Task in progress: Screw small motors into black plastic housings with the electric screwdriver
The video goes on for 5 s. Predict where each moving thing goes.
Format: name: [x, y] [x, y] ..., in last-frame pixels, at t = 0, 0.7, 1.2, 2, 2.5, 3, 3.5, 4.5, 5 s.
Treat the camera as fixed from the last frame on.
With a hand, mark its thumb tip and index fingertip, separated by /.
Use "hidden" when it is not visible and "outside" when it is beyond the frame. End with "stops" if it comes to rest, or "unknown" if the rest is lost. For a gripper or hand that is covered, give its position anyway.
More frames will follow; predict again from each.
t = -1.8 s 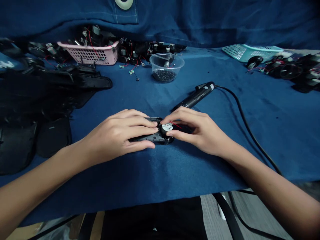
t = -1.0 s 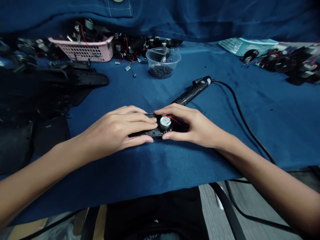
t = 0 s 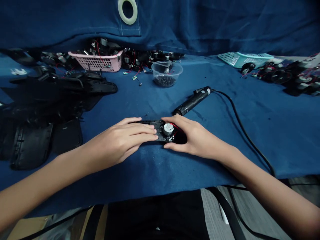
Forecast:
black corded electric screwdriver: [193, 102] [193, 102] [193, 102] [193, 102] [193, 102] [193, 101] [194, 96] [198, 85] [201, 85]
left hand: [141, 142]/[158, 140] [149, 144]/[163, 139] [143, 142]/[161, 138] [145, 141]/[162, 140] [148, 115]/[150, 114] [144, 102]/[144, 102] [145, 94]/[150, 96] [152, 96]/[150, 95] [146, 99]/[149, 94]
right hand: [166, 147]/[161, 120] [166, 139]/[166, 125] [166, 137]/[167, 130] [165, 148]/[159, 123] [165, 146]/[160, 122] [189, 101]/[192, 105] unknown

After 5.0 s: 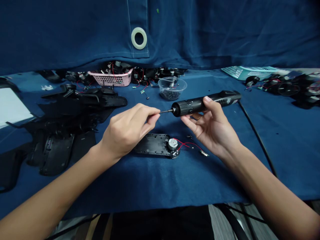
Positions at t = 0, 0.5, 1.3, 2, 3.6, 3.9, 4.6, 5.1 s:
black plastic housing: [155, 145] [155, 145] [155, 145] [155, 145] [182, 145] stops
small motor with red wires: [173, 144] [173, 144] [173, 144] [173, 144] [165, 142] stops
black corded electric screwdriver: [203, 104] [201, 107] [199, 108] [205, 106] hidden hidden [236, 89] [182, 73]
small black screw: [160, 113] [162, 115] [161, 114] [165, 107] hidden hidden [173, 144] hidden
left hand: [154, 118]/[157, 114] [157, 120]/[161, 115] [160, 118]/[161, 111] [161, 115]/[163, 106] [173, 157]/[171, 135] [172, 157]/[171, 135] [172, 158]/[171, 135] [173, 158]/[168, 135]

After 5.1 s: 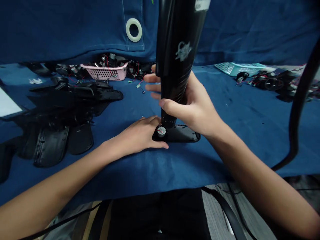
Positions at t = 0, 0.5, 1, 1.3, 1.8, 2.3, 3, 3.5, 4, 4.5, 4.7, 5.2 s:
black corded electric screwdriver: [178, 57] [196, 60] [200, 61] [200, 62] [201, 62] [201, 60] [199, 63] [198, 61] [202, 59] stops
right hand: [157, 103]/[158, 80] [162, 84]/[166, 85] [177, 71]/[164, 87] [174, 75]/[156, 84] [172, 74]/[159, 87] [172, 73]/[162, 88] [174, 74]/[167, 94] [177, 80]/[157, 98] [171, 86]/[170, 97] [175, 78]/[173, 97] stops

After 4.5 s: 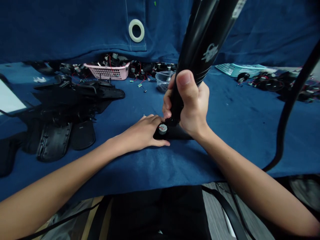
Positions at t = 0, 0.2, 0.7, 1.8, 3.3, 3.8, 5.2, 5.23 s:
black plastic housing: [177, 133] [176, 133] [176, 133] [178, 133] [176, 132] [165, 112] [159, 106] [160, 105]
small motor with red wires: [162, 129] [162, 129] [162, 129] [163, 129] [162, 128] [153, 104] [143, 110] [143, 108]
black corded electric screwdriver: [201, 53] [200, 54] [202, 53] [209, 53] [199, 81] [190, 97] stops
left hand: [170, 145]/[167, 123] [170, 145]/[167, 123] [171, 145]/[167, 123] [170, 146]/[170, 124] [165, 141]/[172, 121] [157, 114]/[152, 94] [153, 104]/[147, 99] [151, 101]/[147, 98]
right hand: [177, 71]/[174, 92] [176, 71]/[172, 93] [177, 71]/[174, 92] [162, 121]/[166, 125] [180, 92]/[179, 101] [172, 104]/[181, 117] [168, 106]/[169, 113] [168, 105]/[169, 112]

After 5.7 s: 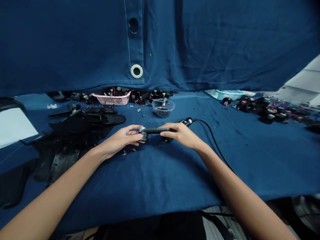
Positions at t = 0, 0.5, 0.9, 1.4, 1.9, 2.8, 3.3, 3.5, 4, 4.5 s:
black plastic housing: [154, 131] [146, 113] [146, 92] [147, 92] hidden hidden hidden hidden hidden hidden
small motor with red wires: [143, 135] [136, 115] [144, 99] [149, 94] hidden hidden hidden hidden hidden hidden
small motor with red wires: hidden hidden hidden hidden hidden [236, 113] [236, 117] [234, 109] [182, 151] [169, 158]
black plastic housing: [63, 165] [63, 165] [63, 165] [63, 165] [63, 165] [63, 165] [63, 165] [63, 165] [51, 161] [85, 133]
blue curtain with eyelets: [167, 45] [167, 45] [160, 36] [157, 39] [166, 32] [169, 25] stops
left hand: [145, 135]/[145, 127] [143, 118]/[138, 112] [149, 104]/[143, 97] [150, 100]/[148, 91] [157, 88]/[157, 83] [147, 104]/[147, 99] [125, 126]/[126, 123] [112, 136]/[111, 128] [94, 146]/[100, 137] [85, 134]/[84, 122]
right hand: [161, 134]/[156, 132] [162, 91]/[160, 93] [151, 75]/[151, 79] [159, 71]/[154, 71] [159, 70]/[159, 65] [190, 95]/[189, 97] [232, 113]/[232, 112] [230, 112]/[232, 110] [179, 156]/[178, 151] [181, 162]/[171, 149]

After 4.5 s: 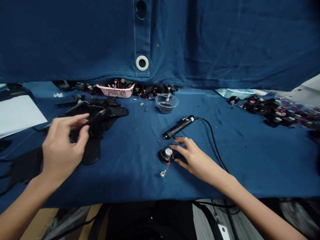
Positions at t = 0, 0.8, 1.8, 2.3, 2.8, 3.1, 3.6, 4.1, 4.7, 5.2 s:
small motor with red wires: [167, 155] [167, 152] [169, 154] [165, 149] stops
black plastic housing: [90, 124] [140, 152] [144, 153] [151, 153] [152, 148] stops
left hand: [90, 128]/[90, 116] [132, 150]/[132, 143] [144, 149]/[148, 139] [152, 165]/[158, 147] [154, 160]/[159, 151] [154, 160]/[160, 150] [154, 160]/[159, 151] [148, 156]/[159, 154] stops
right hand: [178, 158]/[170, 146] [170, 162]/[165, 158] [169, 159]/[164, 150] [164, 154]/[164, 149] [163, 152]/[163, 146] [164, 153]/[164, 147] [162, 162]/[160, 141] [162, 163]/[160, 143] [163, 153]/[162, 148] [163, 153]/[161, 145]

